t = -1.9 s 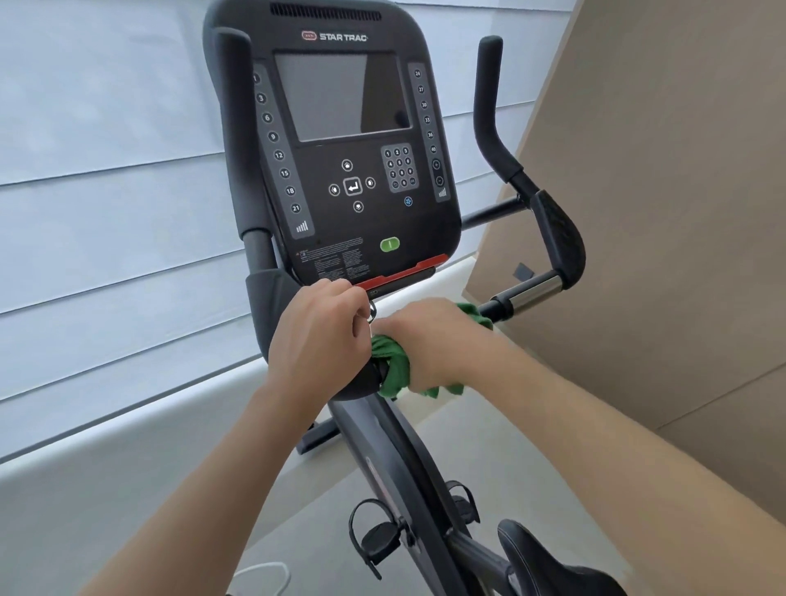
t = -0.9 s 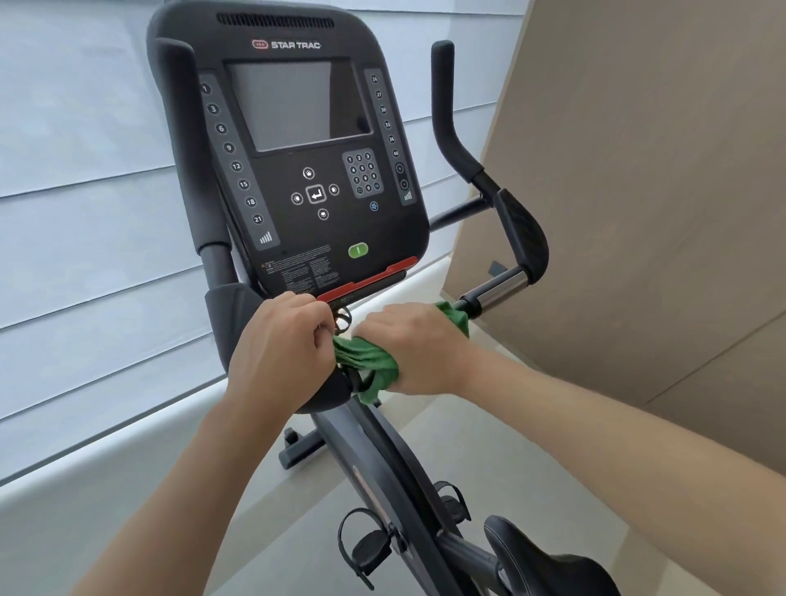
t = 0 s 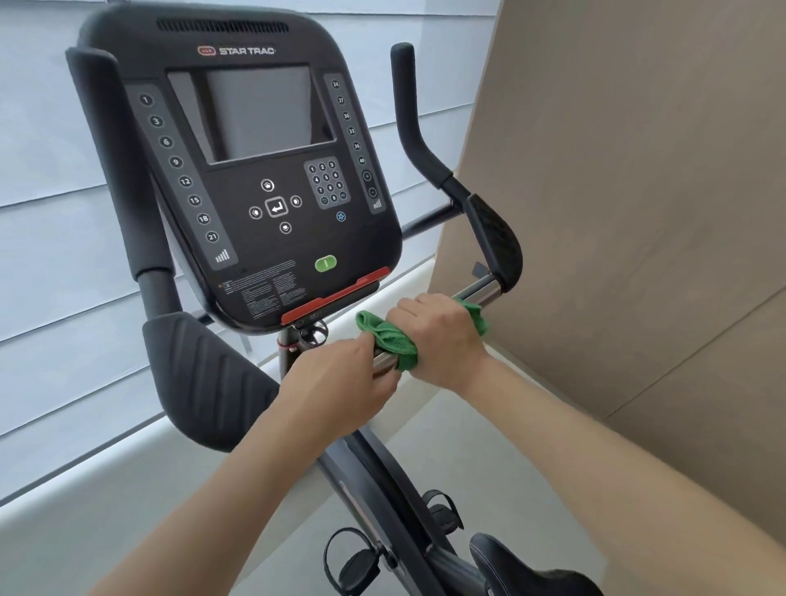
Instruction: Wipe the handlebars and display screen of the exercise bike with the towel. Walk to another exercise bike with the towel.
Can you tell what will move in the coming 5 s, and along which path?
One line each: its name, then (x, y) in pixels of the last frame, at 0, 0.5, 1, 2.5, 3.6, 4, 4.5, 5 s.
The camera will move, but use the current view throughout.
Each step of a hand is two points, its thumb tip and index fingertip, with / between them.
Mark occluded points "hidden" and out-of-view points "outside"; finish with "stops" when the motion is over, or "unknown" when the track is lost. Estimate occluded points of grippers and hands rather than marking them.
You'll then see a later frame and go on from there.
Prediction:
green towel: (411, 334) (417, 332) (468, 306) (411, 337) (362, 382) (331, 394) outside outside
left hand: (396, 364)/(366, 364) (375, 372)/(364, 365) (376, 372)/(365, 364) (355, 384)/(343, 378) (282, 379)/(282, 381) (287, 436)/(302, 389) outside/(372, 595) outside
right hand: (400, 332)/(405, 331) (403, 328)/(403, 323) (473, 309)/(468, 298) (414, 364)/(401, 340) (317, 382)/(315, 376) (322, 415)/(319, 376) outside/(397, 582) outside

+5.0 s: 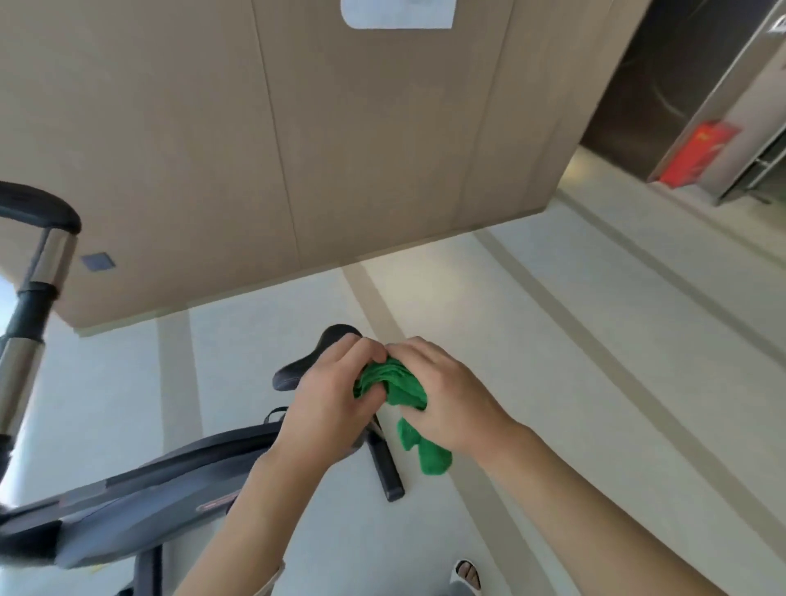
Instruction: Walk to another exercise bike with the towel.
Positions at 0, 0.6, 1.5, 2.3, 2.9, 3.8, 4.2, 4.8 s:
green towel: (403, 396) (602, 334) (680, 262) (533, 140) (446, 114) (394, 97) (299, 81) (187, 98)
left hand: (373, 389)/(383, 365) (569, 324)/(580, 308) (614, 237)/(620, 219) (477, 137)/(475, 121) (409, 118)/(403, 105) (362, 94)/(355, 84) (260, 83)/(250, 72) (159, 114)/(143, 108)
right hand: (403, 400)/(382, 351) (605, 335)/(592, 305) (688, 267)/(687, 241) (539, 143)/(533, 123) (450, 116)/(442, 101) (396, 99)/(387, 84) (303, 84)/(290, 67) (189, 100)/(169, 85)

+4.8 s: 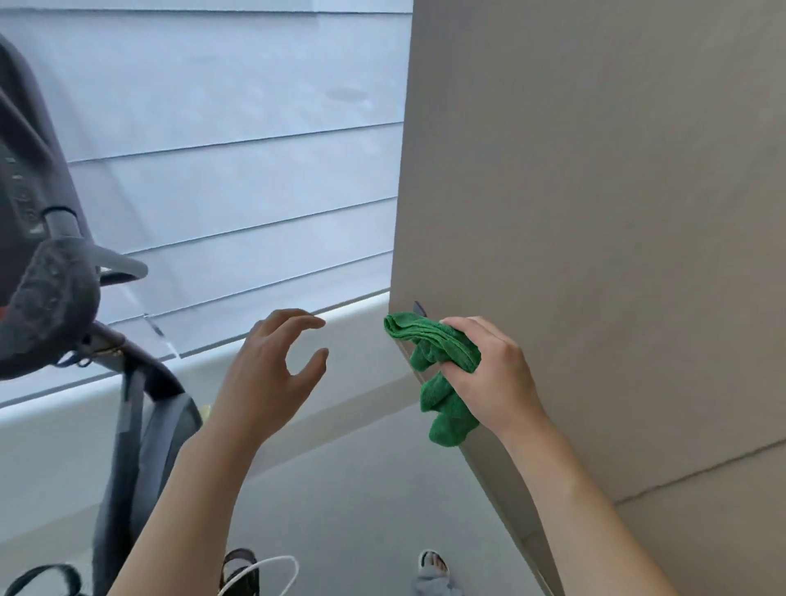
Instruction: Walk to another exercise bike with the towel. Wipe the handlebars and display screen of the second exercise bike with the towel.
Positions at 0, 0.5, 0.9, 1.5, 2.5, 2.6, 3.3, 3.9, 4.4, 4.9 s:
green towel: (440, 362) (364, 313) (237, 303) (28, 273) (50, 267) (44, 280) (6, 302) (15, 294) (15, 339) outside
left hand: (323, 353)/(324, 329) (259, 343)/(250, 319) (104, 358)/(91, 332) outside (18, 368)/outside (18, 369)/outside outside outside outside outside
right hand: (446, 365)/(438, 330) (372, 315)/(352, 288) (246, 303)/(220, 279) (35, 283)/outside (3, 243)/(11, 227) (20, 272)/(17, 253) outside outside (26, 339)/(13, 326) outside

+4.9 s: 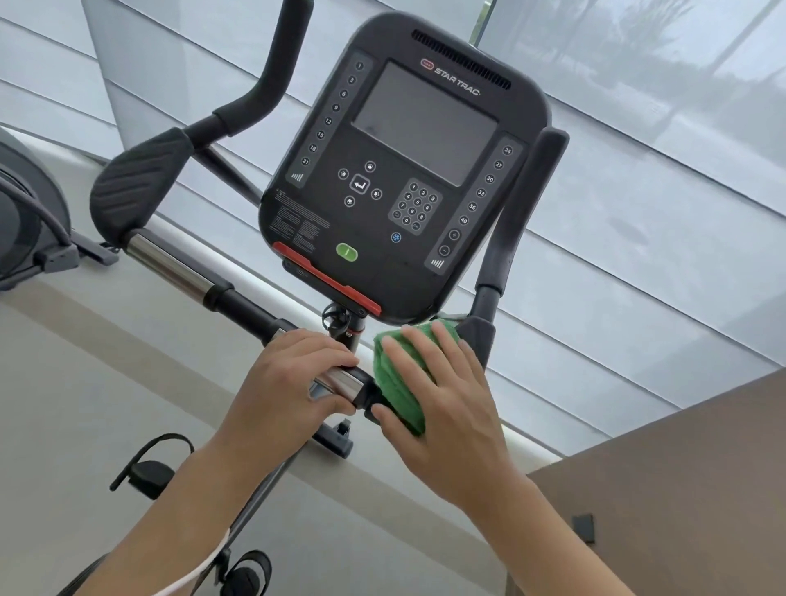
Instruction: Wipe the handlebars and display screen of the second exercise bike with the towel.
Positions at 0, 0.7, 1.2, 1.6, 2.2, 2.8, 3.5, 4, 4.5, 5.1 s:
green towel: (408, 369) (405, 406) (426, 413) (432, 361) (418, 372) (470, 328) (477, 328) (472, 392) (487, 359) (596, 181)
left hand: (351, 411)/(355, 361) (350, 409)/(345, 364) (352, 409)/(349, 364) (352, 414)/(346, 367) (345, 396)/(350, 362) (341, 399)/(352, 365) (350, 399)/(357, 369) (422, 369)/(439, 351) (466, 341)/(479, 318) (500, 293)/(502, 281)
right hand: (384, 402)/(390, 344) (360, 356)/(392, 366) (442, 395)/(426, 372) (402, 303)/(414, 299) (414, 349)/(412, 334) (473, 285)/(472, 264) (492, 293)/(502, 277) (500, 370)/(504, 362) (507, 323)/(510, 314) (609, 160)/(621, 137)

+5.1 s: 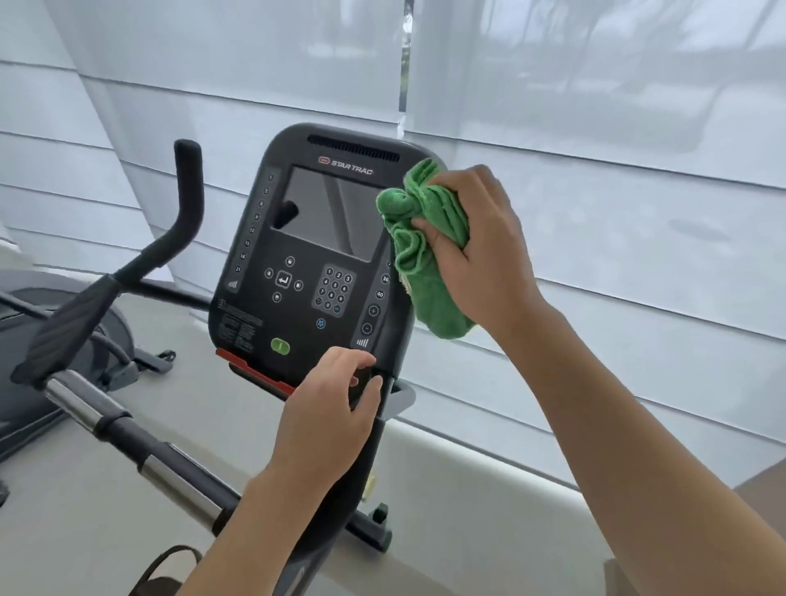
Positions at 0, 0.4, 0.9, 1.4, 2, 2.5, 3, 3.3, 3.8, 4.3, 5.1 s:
green towel: (425, 246) (380, 229) (384, 241) (396, 234) (390, 258) (386, 300) (387, 387) (389, 297) (395, 394) (437, 244) (418, 328)
left hand: (375, 378)/(376, 364) (372, 380)/(369, 375) (377, 379)/(374, 374) (376, 381)/(372, 375) (357, 402)/(356, 411) (350, 407)/(349, 422) (346, 412)/(345, 425) (343, 409)/(346, 424) (350, 412)/(349, 390) (399, 364)/(397, 337) (389, 360)/(389, 344)
right hand: (427, 222)/(435, 196) (359, 243)/(373, 200) (374, 214)/(383, 189) (364, 211)/(369, 192) (395, 277)/(384, 233) (383, 313)/(380, 299) (382, 392)/(376, 364) (376, 302)/(381, 267) (376, 403)/(387, 366) (421, 253)/(444, 204) (419, 332)/(418, 294)

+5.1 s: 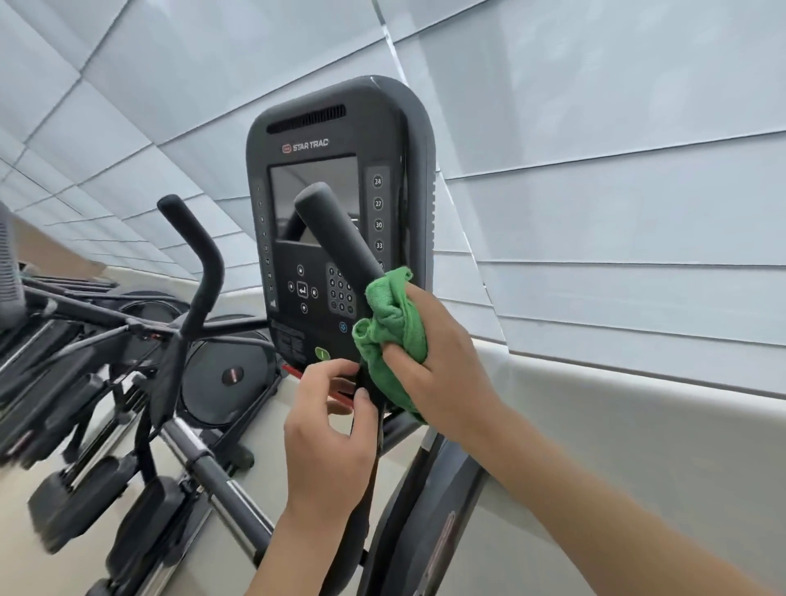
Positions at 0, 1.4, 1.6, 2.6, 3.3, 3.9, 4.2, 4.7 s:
green towel: (393, 338) (391, 373) (399, 428) (351, 291) (284, 366) (307, 436) (306, 452) (290, 489)
left hand: (359, 391)/(359, 368) (337, 402)/(326, 349) (337, 400)/(330, 352) (312, 411)/(290, 416) (308, 462)/(299, 489) (302, 504)/(301, 533) (289, 553)/(303, 521) (263, 559)/(284, 534)
right hand: (390, 345)/(387, 292) (394, 350)/(385, 314) (397, 404)/(386, 370) (334, 333)/(346, 322) (276, 371)/(285, 357) (319, 464)/(301, 454) (310, 480)/(303, 456) (280, 503)/(292, 503)

